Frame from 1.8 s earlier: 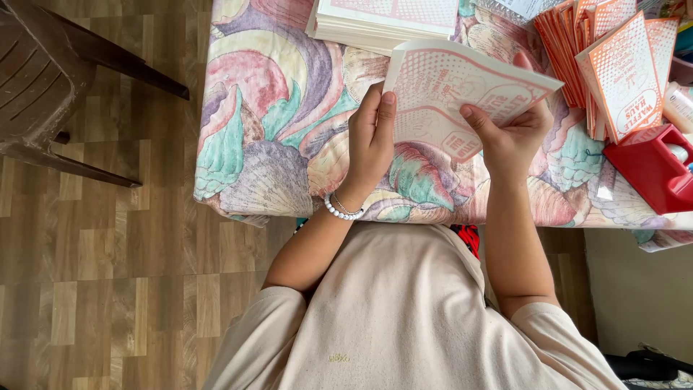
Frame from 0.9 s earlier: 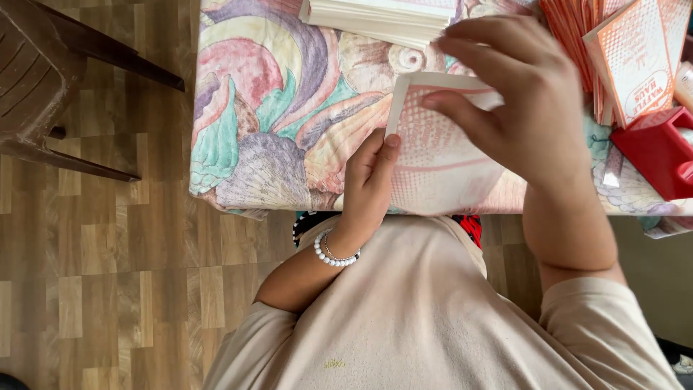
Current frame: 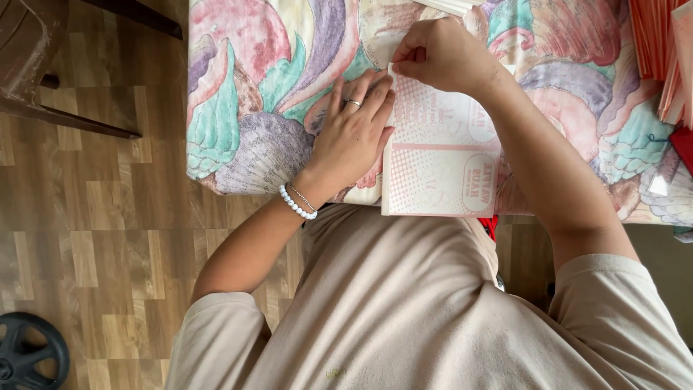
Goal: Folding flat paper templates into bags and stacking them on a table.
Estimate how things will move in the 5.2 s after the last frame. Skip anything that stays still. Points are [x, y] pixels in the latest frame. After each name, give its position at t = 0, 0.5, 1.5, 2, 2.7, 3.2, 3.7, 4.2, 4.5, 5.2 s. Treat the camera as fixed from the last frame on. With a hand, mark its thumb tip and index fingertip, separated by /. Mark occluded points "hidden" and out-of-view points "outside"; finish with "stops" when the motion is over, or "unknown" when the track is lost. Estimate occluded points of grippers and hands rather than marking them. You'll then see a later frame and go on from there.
left hand: [393, 126]/[391, 94] [390, 125]/[394, 92] [375, 95]/[392, 55] [393, 84]/[383, 91] [387, 81]/[383, 91] [379, 89]/[396, 58] [390, 99]/[399, 74] [388, 102]/[406, 71] [398, 96]/[393, 95] [401, 105]/[419, 71]
right hand: [404, 65]/[398, 66] [401, 73]/[399, 73] [396, 76]/[400, 78] [396, 73]/[392, 64] [391, 73]/[405, 80] [407, 72]/[392, 75] [440, 72]/[431, 73] [436, 76]/[445, 86] [434, 71]/[447, 86] [475, 77]/[473, 83]

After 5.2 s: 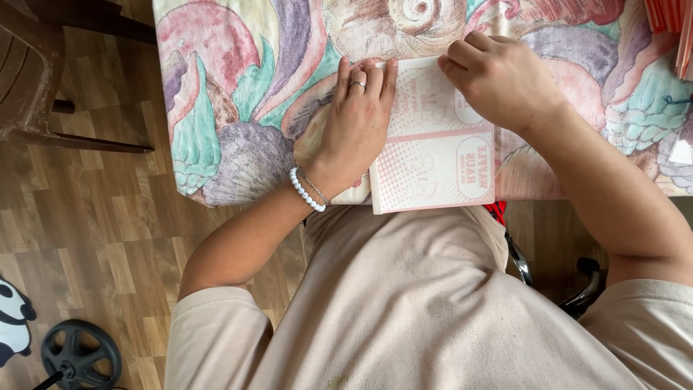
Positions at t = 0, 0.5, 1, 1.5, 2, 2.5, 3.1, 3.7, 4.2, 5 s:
left hand: [379, 99]/[393, 61] [383, 99]/[406, 54] [387, 98]/[414, 55] [390, 93]/[410, 57] [395, 97]/[415, 58] [394, 99]/[417, 60] [400, 90]/[414, 59] [413, 90]/[437, 51] [417, 84]/[445, 53] [408, 86]/[441, 54]
right hand: [456, 59]/[454, 65] [459, 56]/[440, 48] [449, 57]/[460, 69] [451, 56]/[461, 71] [469, 58]/[463, 65] [471, 55]/[471, 72] [450, 62]/[442, 64] [474, 47]/[487, 74] [483, 56]/[479, 68] [522, 56]/[497, 55]

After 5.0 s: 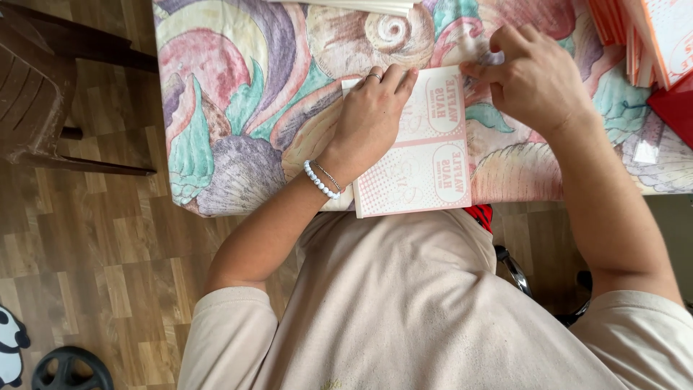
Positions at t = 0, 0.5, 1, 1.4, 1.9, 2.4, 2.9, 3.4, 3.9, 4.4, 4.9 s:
orange and white paper bag template: [407, 142] [411, 142] [442, 116] [442, 127] [438, 151] [416, 205] [419, 162] [416, 197] [405, 203] [401, 209] [390, 119]
left hand: [385, 100]/[413, 70] [399, 81]/[398, 79] [346, 141]/[357, 102] [367, 140]/[375, 124] [356, 144]/[365, 136] [365, 153]/[381, 177] [363, 207]/[355, 127] [382, 182]/[376, 158] [367, 187]/[363, 174] [365, 190]/[361, 178] [344, 113]/[342, 109]
right hand: [487, 71]/[465, 71] [462, 129]/[504, 60] [474, 114]/[491, 98] [472, 117]/[492, 105] [484, 144]/[495, 133] [471, 173]/[460, 69] [423, 161]/[463, 76] [434, 172]/[448, 141] [447, 168]/[464, 115] [447, 175]/[454, 127] [349, 164]/[358, 150]

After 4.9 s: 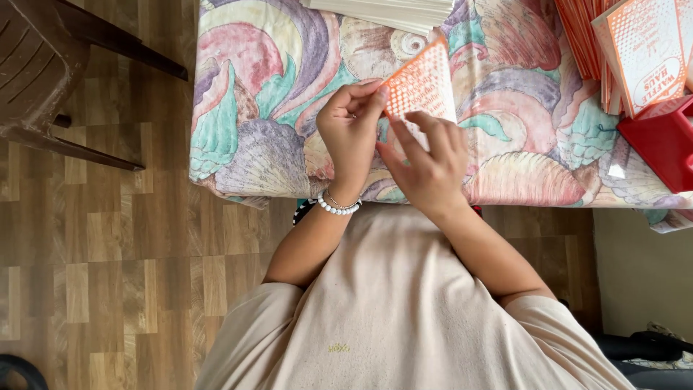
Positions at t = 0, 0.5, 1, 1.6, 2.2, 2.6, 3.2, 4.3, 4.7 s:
orange and white paper bag template: [422, 95] [444, 106] [422, 120] [426, 121] [426, 121] [423, 121] [427, 118] [425, 125] [628, 54]
left hand: [382, 87]/[380, 84] [373, 129]/[355, 112] [394, 157]/[395, 120] [389, 154]/[394, 116] [388, 155]/[390, 120] [387, 155]/[393, 119] [390, 155]/[395, 116] [393, 156]/[411, 120] [385, 129]/[383, 104]
right hand: [380, 135]/[392, 120] [412, 136]/[415, 143] [432, 157]/[403, 155] [423, 151]/[409, 153] [392, 123]/[394, 97] [464, 107]/[465, 95] [440, 154]/[431, 150] [430, 109]/[429, 95] [681, 49]/[684, 35]

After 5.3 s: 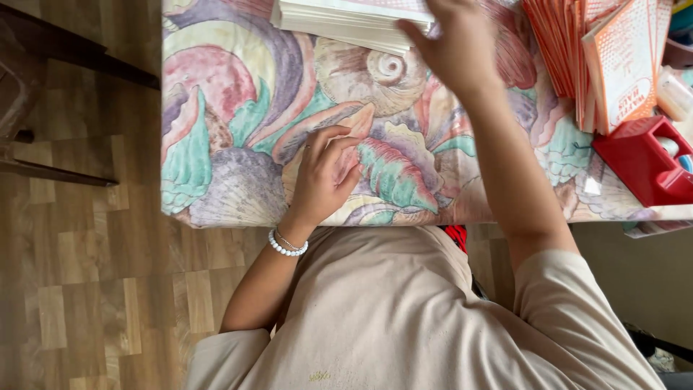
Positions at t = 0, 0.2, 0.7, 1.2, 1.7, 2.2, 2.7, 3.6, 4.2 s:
orange and white paper bag template: hidden outside outside outside outside outside outside [408, 109] [409, 121]
left hand: [359, 163]/[358, 142] [351, 160]/[350, 143] [338, 24]/outside outside/[338, 3] [351, 7]/outside [354, 5]/[338, 6] [370, 18]/outside [363, 116]/[365, 102] [347, 127]/[344, 97]
right hand: [407, 20]/[430, 21] [369, 14]/[366, 18] outside outside outside outside outside/[386, 7] [435, 174]/[494, 121] [428, 136]/[441, 126]

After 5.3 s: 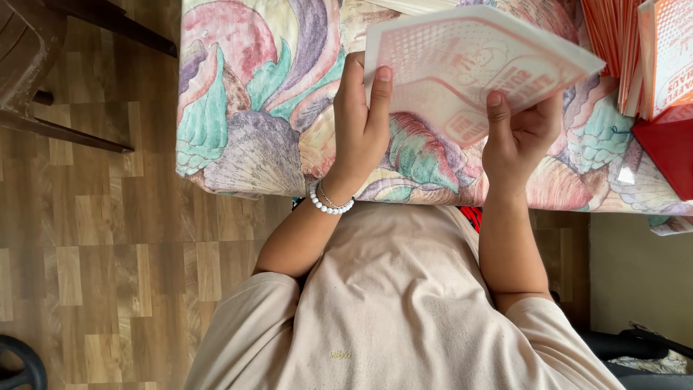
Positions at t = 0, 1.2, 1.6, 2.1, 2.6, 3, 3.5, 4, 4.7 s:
orange and white paper bag template: [466, 74] [462, 69] [453, 66] [460, 99] [449, 89] [430, 82] [432, 75] [433, 72] [430, 86]
left hand: [382, 73]/[385, 72] [374, 75]/[381, 68] [375, 71]/[381, 67] [434, 54]/[451, 55] [367, 92]/[351, 48] [356, 75]/[357, 60] [350, 74]/[361, 67] [352, 74]/[359, 79] [363, 87]/[366, 79]
right hand: [496, 93]/[525, 69] [488, 97]/[506, 80] [482, 92]/[500, 77] [490, 97]/[584, 51] [487, 92]/[506, 90] [480, 89]/[500, 81] [480, 89]/[501, 79] [484, 88]/[531, 54] [441, 32]/[439, 37]

